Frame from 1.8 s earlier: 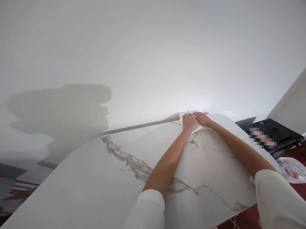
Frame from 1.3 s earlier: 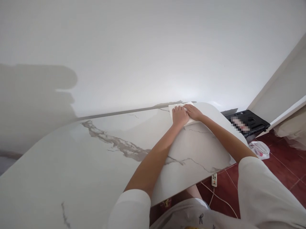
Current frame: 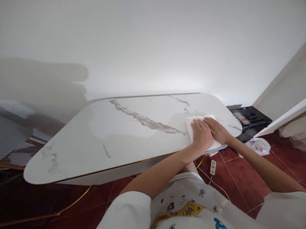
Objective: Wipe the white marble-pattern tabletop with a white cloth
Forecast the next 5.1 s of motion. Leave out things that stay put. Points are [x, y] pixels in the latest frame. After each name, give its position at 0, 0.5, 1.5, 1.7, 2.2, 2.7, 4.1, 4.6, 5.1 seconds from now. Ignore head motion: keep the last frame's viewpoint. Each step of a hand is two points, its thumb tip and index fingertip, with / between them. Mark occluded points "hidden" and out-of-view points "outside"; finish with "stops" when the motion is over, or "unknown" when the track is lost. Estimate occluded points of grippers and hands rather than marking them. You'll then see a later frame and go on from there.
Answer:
white cloth: [203, 133] [195, 113] [187, 99] [192, 98] [194, 101] [198, 111] [212, 130] [202, 110] [191, 98]
left hand: [207, 131]/[202, 121] [198, 110]/[196, 107] [189, 95]/[188, 94] [194, 94]/[193, 94] [196, 98]/[195, 97] [201, 108]/[199, 106] [218, 131]/[214, 120] [205, 108]/[203, 106] [192, 94]/[193, 95]
right hand: [206, 128]/[199, 121] [198, 109]/[193, 107] [190, 95]/[186, 94] [195, 94]/[191, 94] [198, 98]/[194, 96] [202, 107]/[197, 104] [217, 128]/[210, 121] [205, 107]/[200, 104] [195, 95]/[191, 93]

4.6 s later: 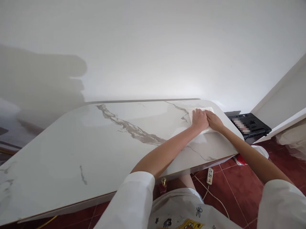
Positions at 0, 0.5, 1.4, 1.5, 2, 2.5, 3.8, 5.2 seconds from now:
white cloth: [202, 120] [191, 105] [196, 106] [197, 107] [205, 123] [213, 144] [205, 113] [212, 109]
left hand: [206, 117]/[203, 115] [192, 101]/[192, 101] [199, 103]/[197, 101] [200, 105]/[198, 102] [208, 122]/[205, 116] [218, 143]/[213, 133] [209, 111]/[209, 109] [217, 107]/[215, 104]
right hand: [206, 116]/[199, 113] [194, 102]/[191, 99] [200, 103]/[197, 100] [201, 105]/[198, 102] [208, 121]/[204, 115] [217, 142]/[211, 133] [208, 110]/[204, 106] [216, 106]/[212, 103]

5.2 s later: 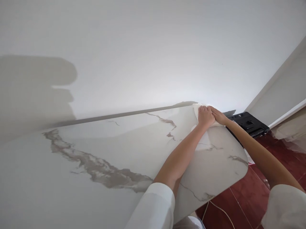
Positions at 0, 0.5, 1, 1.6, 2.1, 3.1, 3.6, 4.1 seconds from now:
white cloth: [206, 115] [223, 133] [227, 166] outside outside [14, 151] [34, 139] [37, 144]
left hand: [211, 113]/[208, 109] [231, 136]/[226, 127] [235, 172]/[228, 154] outside/[126, 204] outside outside/[15, 139] [25, 135]/[42, 129] [21, 146]/[43, 135]
right hand: [210, 111]/[205, 107] [230, 133]/[223, 124] [233, 167]/[225, 151] outside/[125, 198] outside outside/[13, 135] [28, 135]/[38, 129] [29, 143]/[39, 131]

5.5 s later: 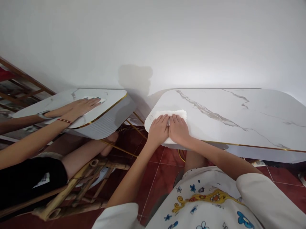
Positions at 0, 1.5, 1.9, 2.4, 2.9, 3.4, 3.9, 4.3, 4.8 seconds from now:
white cloth: [170, 126] [177, 93] [184, 92] [180, 108] [172, 125] [183, 121] [186, 98] [184, 93] [193, 93]
left hand: [166, 125]/[169, 117] [175, 90]/[177, 90] [182, 91]/[184, 90] [177, 107]/[180, 103] [168, 126]/[172, 118] [182, 120]/[184, 114] [183, 96]/[186, 94] [183, 90]/[185, 88] [191, 89]/[193, 89]
right hand: [169, 125]/[170, 116] [178, 89]/[177, 90] [185, 90]/[184, 88] [179, 107]/[180, 101] [171, 125]/[172, 116] [184, 119]/[183, 112] [186, 96]/[186, 93] [185, 90]/[185, 89] [194, 89]/[193, 88]

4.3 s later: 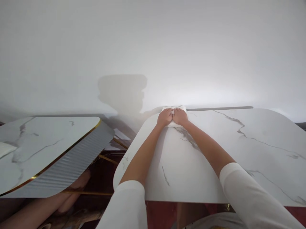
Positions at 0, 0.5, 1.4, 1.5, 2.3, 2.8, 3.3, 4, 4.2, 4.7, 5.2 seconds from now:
white cloth: [174, 116] [183, 115] [182, 132] [180, 140] [193, 178] [192, 133] [186, 115] [194, 113] [194, 115] [194, 132] [183, 175]
left hand: [171, 114]/[174, 110] [181, 111]/[183, 110] [179, 132]/[183, 125] [177, 140]/[181, 131] [188, 179]/[190, 160] [189, 132]/[192, 129] [183, 112]/[186, 110] [191, 110]/[193, 110] [192, 113]/[194, 111] [191, 131]/[194, 125] [178, 175]/[184, 159]
right hand: [174, 113]/[174, 111] [184, 111]/[183, 110] [182, 132]/[184, 123] [180, 140]/[182, 129] [193, 181]/[190, 161] [192, 132]/[190, 125] [186, 112]/[186, 109] [194, 111]/[193, 110] [195, 113]/[194, 110] [194, 132]/[195, 123] [181, 177]/[182, 158]

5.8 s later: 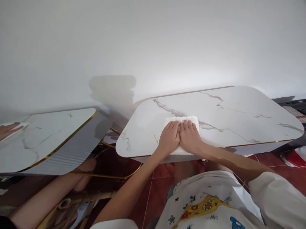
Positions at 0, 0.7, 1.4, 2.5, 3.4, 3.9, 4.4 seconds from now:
white cloth: [181, 133] [176, 100] [183, 96] [181, 130] [190, 117] [185, 98] [192, 95]
left hand: [177, 130]/[183, 124] [174, 98]/[177, 96] [181, 93]/[183, 93] [179, 130]/[181, 121] [188, 115]/[190, 112] [183, 94]/[185, 94] [192, 91]/[192, 92]
right hand: [181, 133]/[181, 123] [177, 98]/[176, 96] [184, 93]/[182, 93] [182, 129]/[179, 120] [192, 115]/[188, 109] [187, 94]/[185, 92] [194, 91]/[191, 91]

